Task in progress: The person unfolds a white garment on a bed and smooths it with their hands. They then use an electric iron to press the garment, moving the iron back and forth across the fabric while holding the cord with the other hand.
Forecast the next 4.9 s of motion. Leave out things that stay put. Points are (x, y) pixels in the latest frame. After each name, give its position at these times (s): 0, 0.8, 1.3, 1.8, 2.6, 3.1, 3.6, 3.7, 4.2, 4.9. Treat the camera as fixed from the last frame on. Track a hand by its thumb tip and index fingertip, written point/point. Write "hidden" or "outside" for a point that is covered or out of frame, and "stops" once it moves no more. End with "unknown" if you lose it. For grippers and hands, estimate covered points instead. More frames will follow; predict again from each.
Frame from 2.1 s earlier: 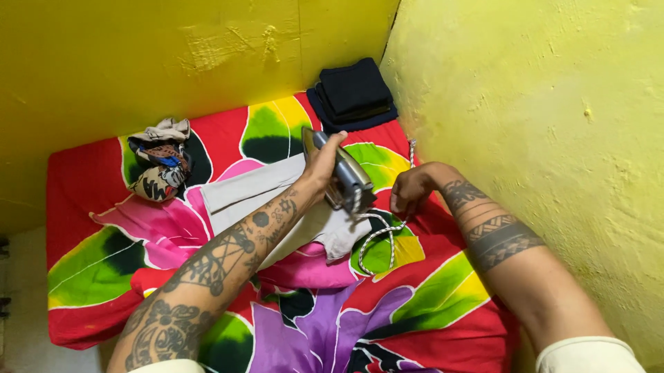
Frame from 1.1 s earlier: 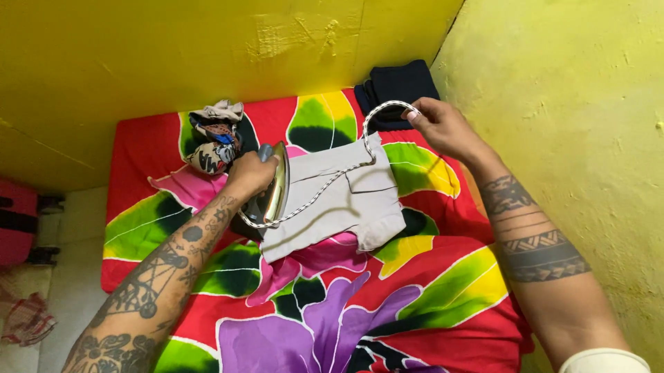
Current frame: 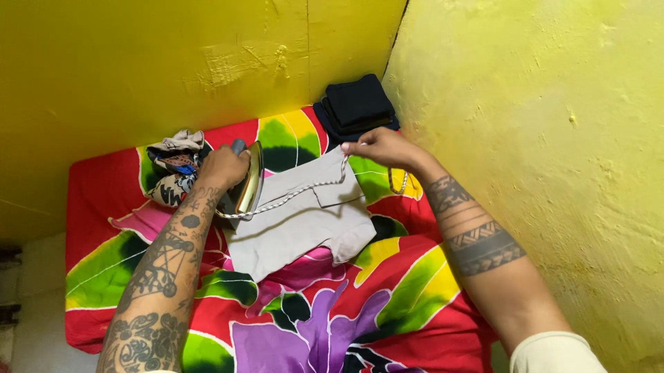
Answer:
electric clothes iron: (242, 180) (251, 209) (275, 192) (290, 177) (263, 204) (273, 196) (300, 170) (301, 169) (290, 182) (283, 188)
braided iron power cord: (332, 181) (322, 183) (344, 185) (359, 172) (331, 181) (346, 179) (365, 174) (365, 174) (359, 177) (356, 187)
left hand: (250, 155)/(233, 163) (257, 187)/(234, 183) (284, 172)/(267, 166) (301, 155)/(282, 151) (272, 187)/(255, 179) (282, 177)/(264, 168) (313, 153)/(292, 146) (313, 151)/(294, 146) (300, 165)/(281, 158) (294, 173)/(277, 164)
right hand: (346, 151)/(360, 160) (337, 137)/(353, 149) (360, 141)/(375, 156) (382, 134)/(395, 150) (349, 139)/(364, 151) (375, 137)/(383, 150) (396, 123)/(396, 141) (394, 124)/(394, 141) (389, 130)/(391, 144) (402, 154)/(411, 167)

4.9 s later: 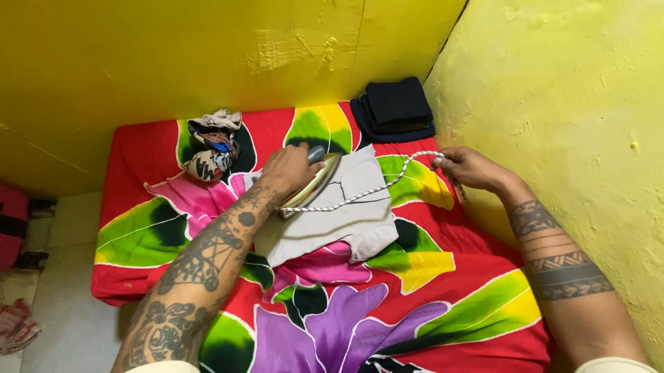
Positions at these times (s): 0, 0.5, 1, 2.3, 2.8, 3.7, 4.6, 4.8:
electric clothes iron: (308, 179) (345, 177) (347, 176) (306, 183) (341, 171) (288, 180) (304, 178) (330, 177)
braided iron power cord: (381, 189) (402, 202) (396, 200) (373, 207) (388, 207) (365, 195) (378, 207) (388, 212)
left hand: (322, 165)/(306, 154) (361, 154)/(343, 151) (365, 158)/(346, 152) (323, 166)/(305, 162) (357, 153)/(339, 149) (307, 165)/(287, 161) (323, 162)/(303, 158) (348, 160)/(329, 155)
right hand: (433, 161)/(440, 176) (429, 157)/(434, 165) (426, 156)/(434, 167) (425, 176)/(431, 180) (420, 171)/(428, 174) (421, 172)/(428, 177) (427, 175)/(432, 181) (426, 176)/(435, 182)

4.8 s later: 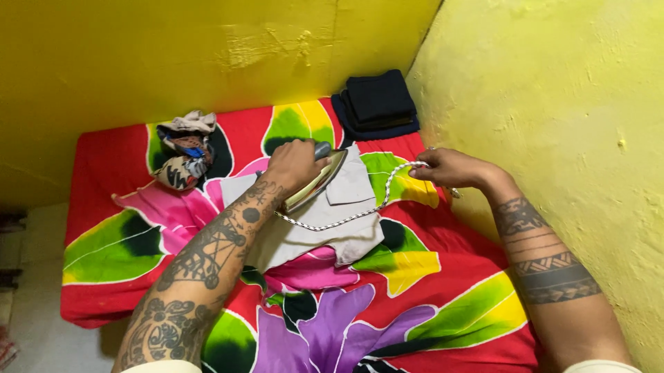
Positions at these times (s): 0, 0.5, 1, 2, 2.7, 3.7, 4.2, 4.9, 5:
electric clothes iron: (311, 177) (341, 176) (315, 173) (246, 185) (343, 185) (288, 192) (280, 197) (333, 171) (334, 171)
braided iron power cord: (373, 210) (377, 206) (366, 201) (338, 184) (380, 191) (355, 187) (356, 188) (374, 190) (375, 190)
left hand: (329, 160)/(310, 154) (366, 176)/(348, 165) (334, 156)/(314, 154) (264, 171)/(247, 172) (367, 180)/(347, 171) (306, 180)/(287, 176) (298, 185)/(280, 181) (356, 159)/(334, 152) (359, 157)/(337, 151)
right hand: (410, 173)/(420, 178) (406, 171)/(419, 172) (405, 168)/(419, 172) (418, 151)/(420, 160) (427, 134)/(422, 138) (418, 146)/(414, 149) (418, 151)/(414, 152) (418, 146)/(416, 148) (418, 145)/(416, 147)

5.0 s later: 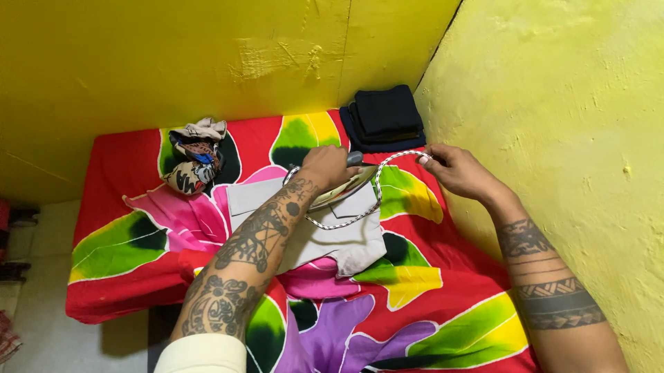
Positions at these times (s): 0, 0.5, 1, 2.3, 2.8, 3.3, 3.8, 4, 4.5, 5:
electric clothes iron: (337, 182) (334, 186) (273, 185) (323, 185) (335, 183) (295, 187) (260, 197) (260, 193) (331, 194) (344, 188)
braided iron power cord: (377, 203) (377, 204) (351, 194) (367, 211) (365, 208) (352, 204) (347, 203) (349, 201) (370, 209) (369, 208)
left hand: (363, 170)/(342, 163) (361, 177)/(340, 168) (293, 171)/(273, 167) (341, 167)/(321, 165) (353, 166)/(332, 162) (315, 170)/(294, 165) (275, 176)/(255, 177) (283, 181)/(264, 180) (355, 189)/(339, 176) (361, 176)/(345, 171)

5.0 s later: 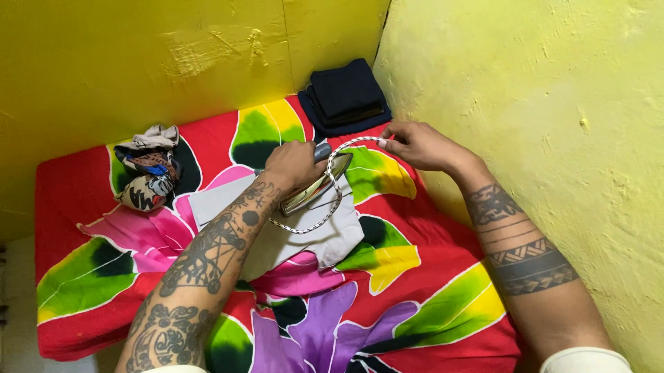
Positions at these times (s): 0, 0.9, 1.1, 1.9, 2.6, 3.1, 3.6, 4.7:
electric clothes iron: (311, 178) (238, 188) (225, 197) (260, 185) (312, 174) (285, 182) (201, 201) (296, 180)
braided iron power cord: (338, 195) (309, 187) (305, 190) (317, 194) (324, 191) (319, 185) (305, 191) (346, 193)
left hand: (327, 163)/(310, 160) (253, 168)/(233, 168) (239, 177)/(220, 178) (279, 178)/(260, 165) (325, 171)/(314, 156) (302, 181)/(287, 162) (206, 170)/(187, 179) (304, 159)/(288, 155)

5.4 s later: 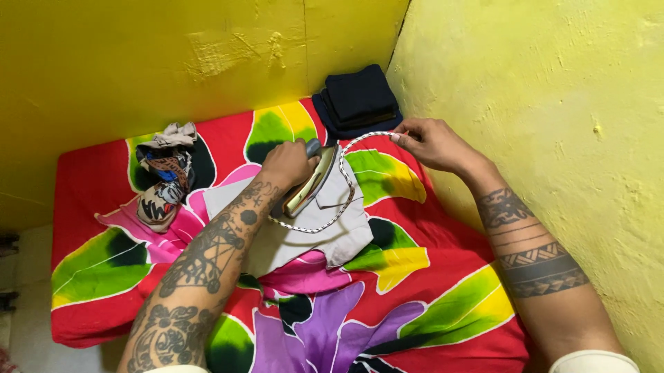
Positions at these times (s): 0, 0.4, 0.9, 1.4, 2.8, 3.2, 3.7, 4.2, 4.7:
electric clothes iron: (307, 178) (243, 194) (223, 199) (281, 184) (264, 197) (269, 192) (280, 196) (330, 179) (342, 197)
braided iron power cord: (351, 191) (325, 189) (320, 192) (342, 194) (333, 189) (345, 201) (368, 215) (399, 262) (399, 262)
left hand: (317, 157)/(299, 153) (255, 171)/(236, 168) (234, 176)/(214, 177) (298, 169)/(276, 164) (282, 177)/(259, 174) (282, 173)/(257, 163) (284, 167)/(274, 175) (329, 141)/(343, 163) (288, 230)/(282, 205)
right hand: (394, 138)/(391, 140) (396, 146)/(393, 146) (399, 152)/(395, 151) (400, 148)/(397, 147) (393, 155)/(398, 158) (401, 174)/(405, 173) (404, 178)/(403, 172) (329, 188)/(340, 162) (343, 187)/(343, 156)

